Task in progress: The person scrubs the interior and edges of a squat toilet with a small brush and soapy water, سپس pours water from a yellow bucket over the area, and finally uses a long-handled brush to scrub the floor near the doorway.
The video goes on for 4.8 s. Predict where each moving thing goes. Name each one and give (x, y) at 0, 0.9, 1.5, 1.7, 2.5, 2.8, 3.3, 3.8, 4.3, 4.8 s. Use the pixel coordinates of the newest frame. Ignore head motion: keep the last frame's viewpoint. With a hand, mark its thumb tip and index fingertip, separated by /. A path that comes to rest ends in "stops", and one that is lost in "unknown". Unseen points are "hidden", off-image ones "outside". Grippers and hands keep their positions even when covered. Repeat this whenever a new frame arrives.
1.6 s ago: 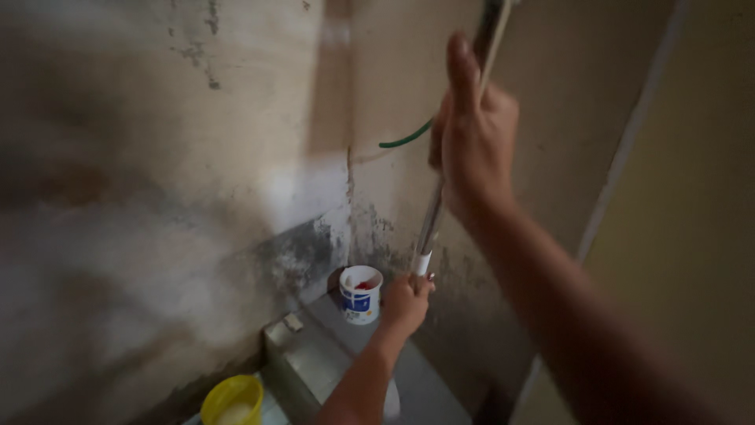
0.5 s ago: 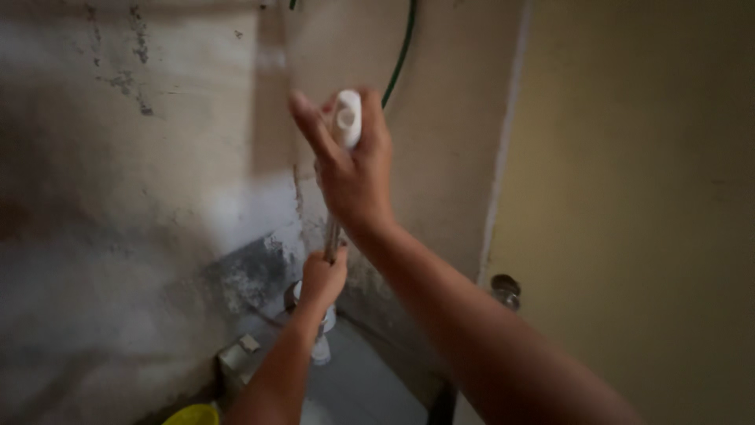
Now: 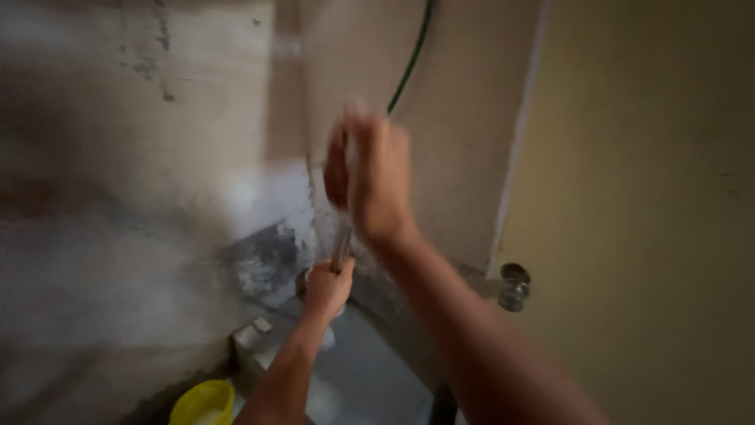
long-handled scrub brush with metal pole: (341, 250) (301, 253) (281, 257) (277, 280) (281, 357) (361, 354) (436, 389) outside outside outside
left hand: (350, 259)/(346, 281) (326, 266)/(314, 285) (325, 265)/(310, 293) (330, 279)/(315, 310) (334, 335)/(333, 347) (397, 332)/(385, 360) (453, 355)/(431, 382) (461, 390)/(440, 409) (477, 384)/(454, 396) (442, 420)/(429, 408)
right hand: (365, 108)/(345, 171) (354, 66)/(313, 146) outside/(261, 97) outside/(235, 115) (155, 265)/(213, 335) unknown

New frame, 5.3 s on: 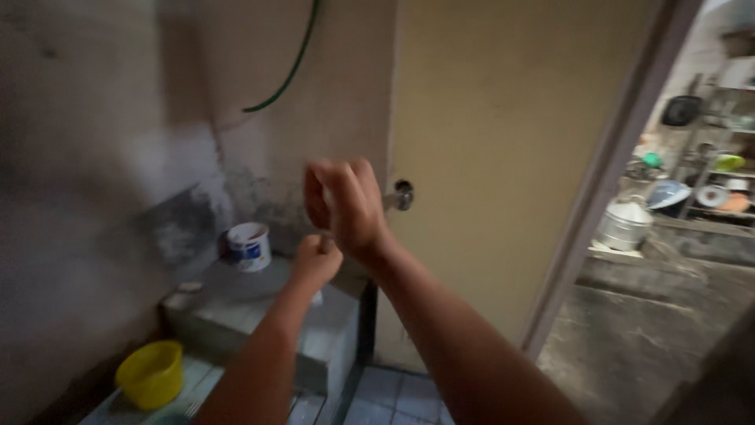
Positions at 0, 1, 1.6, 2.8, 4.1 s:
long-handled scrub brush with metal pole: (327, 243) (282, 228) (244, 194) (227, 197) (250, 220)
left hand: (345, 240)/(335, 255) (294, 237)/(289, 251) (256, 207)/(253, 224) (241, 209)/(240, 221) (273, 202)/(272, 210)
right hand: (320, 154)/(325, 208) (310, 115)/(311, 167) (260, 80)/(262, 125) (239, 114)/(229, 156) (234, 153)/(239, 187)

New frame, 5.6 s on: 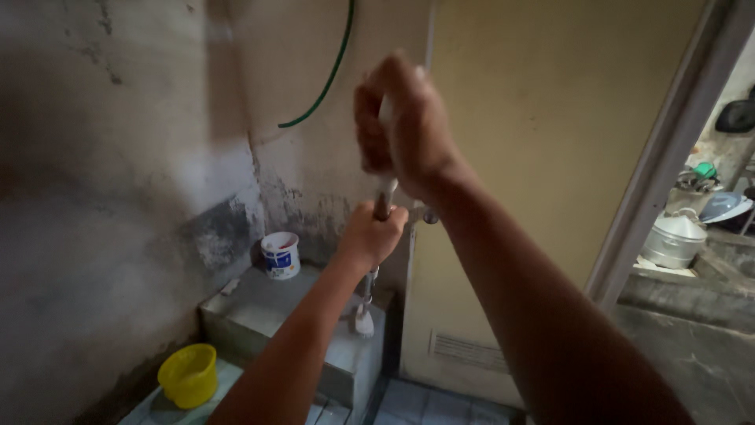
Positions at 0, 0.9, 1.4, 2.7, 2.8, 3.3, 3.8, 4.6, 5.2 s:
long-handled scrub brush with metal pole: (381, 213) (358, 345) (328, 374) (310, 376) (323, 352) (316, 378) (281, 400) (257, 347) (242, 328)
left hand: (395, 217)/(385, 240) (399, 313)/(388, 313) (377, 330)/(368, 343) (364, 321)/(356, 283) (368, 311)/(363, 301) (377, 330)/(373, 326) (344, 335)/(339, 316) (317, 317)/(313, 332) (296, 304)/(291, 308)
right hand: (392, 71)/(391, 126) (353, 350)/(356, 353) (289, 414)/(307, 414) (245, 357)/(279, 346) (268, 260)/(278, 258) (241, 376)/(277, 348) (188, 393)/outside (176, 300)/(206, 333) (169, 269)/(200, 320)

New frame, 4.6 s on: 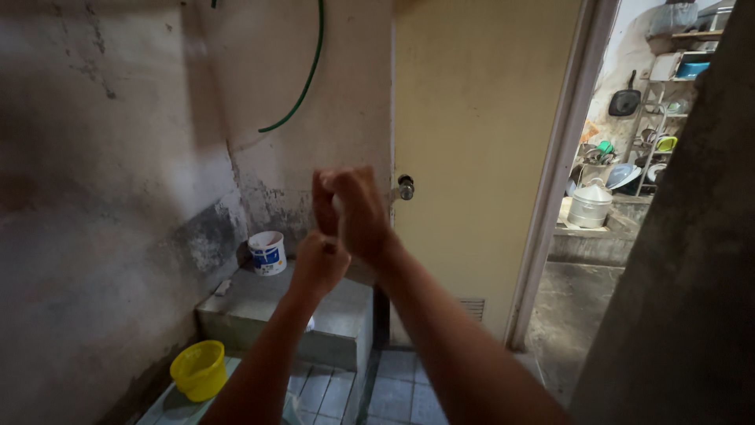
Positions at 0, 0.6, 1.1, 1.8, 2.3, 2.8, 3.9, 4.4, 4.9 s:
long-handled scrub brush with metal pole: (329, 248) (307, 248) (300, 231) (302, 206) (296, 202) (288, 211) (297, 213) (312, 223) (311, 219)
left hand: (348, 246)/(344, 260) (326, 246)/(321, 251) (318, 230)/(313, 231) (317, 212)/(310, 214) (308, 203)/(299, 201) (299, 209)/(291, 205) (305, 209)/(297, 209) (321, 216)/(313, 210) (328, 205)/(321, 198)
right hand: (338, 178)/(334, 208) (302, 184)/(310, 219) (286, 167)/(288, 185) (308, 142)/(309, 174) (302, 150)/(304, 177) (292, 164)/(296, 192) (307, 163)/(308, 190) (319, 188)/(313, 203) (310, 180)/(314, 201)

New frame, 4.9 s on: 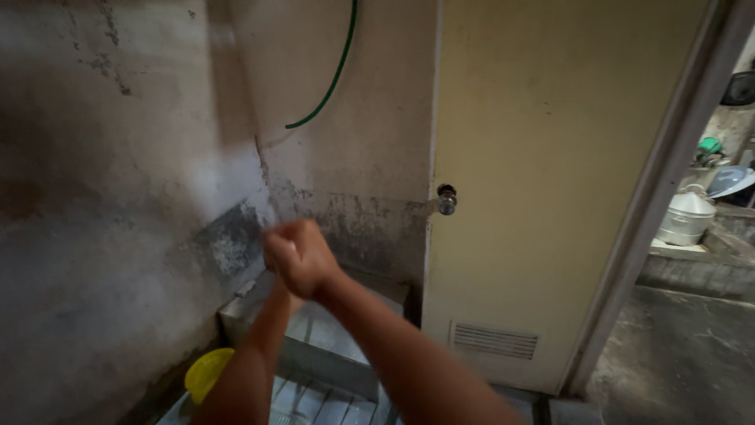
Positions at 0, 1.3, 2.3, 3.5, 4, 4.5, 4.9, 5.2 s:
long-handled scrub brush with metal pole: (289, 269) (362, 281) (397, 265) (382, 287) (369, 305) (345, 376) outside (313, 404)
left hand: (325, 240)/(319, 226) (388, 248)/(389, 252) (423, 248)/(414, 251) (418, 263)/(414, 264) (410, 290)/(403, 293) (412, 344)/(396, 334) (382, 361)/(376, 336) (371, 344)/(364, 327)
right hand: (266, 231)/(277, 259) (359, 247)/(363, 268) (385, 212)/(391, 237) (350, 235)/(367, 264) (363, 216)/(367, 291) (291, 349)/(335, 420) outside (257, 400)/(263, 382)

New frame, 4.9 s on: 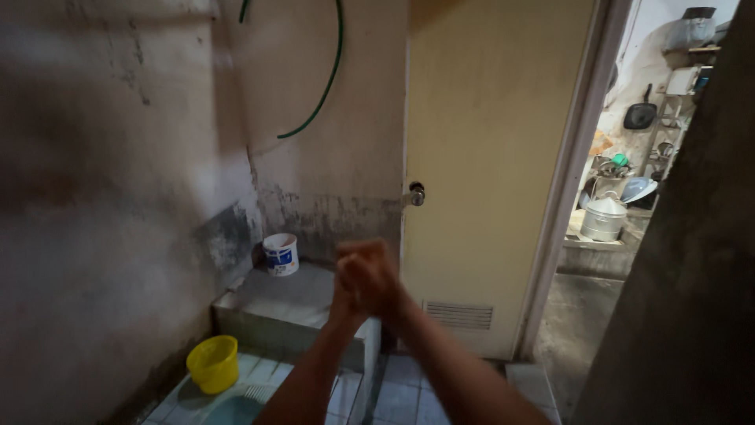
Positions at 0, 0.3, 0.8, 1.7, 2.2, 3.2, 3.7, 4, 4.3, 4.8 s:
long-handled scrub brush with metal pole: (356, 295) (351, 275) (351, 212) (302, 218) (294, 217) (239, 192) (229, 202) (228, 215) (231, 196) (260, 202)
left hand: (385, 265)/(379, 256) (377, 259)/(371, 251) (372, 218)/(363, 211) (316, 217)/(314, 219) (301, 215)/(298, 214) (259, 192)/(253, 194) (253, 200)/(248, 204) (255, 206)/(246, 206) (253, 199)/(244, 196) (282, 206)/(274, 203)
right hand: (349, 251)/(351, 265) (342, 236)/(340, 234) (348, 147)/(351, 185) (310, 178)/(313, 198) (300, 183)/(291, 189) (234, 144)/(239, 163) (221, 156)/(226, 175) (219, 173)/(223, 192) (218, 146)/(227, 170) (251, 154)/(259, 179)

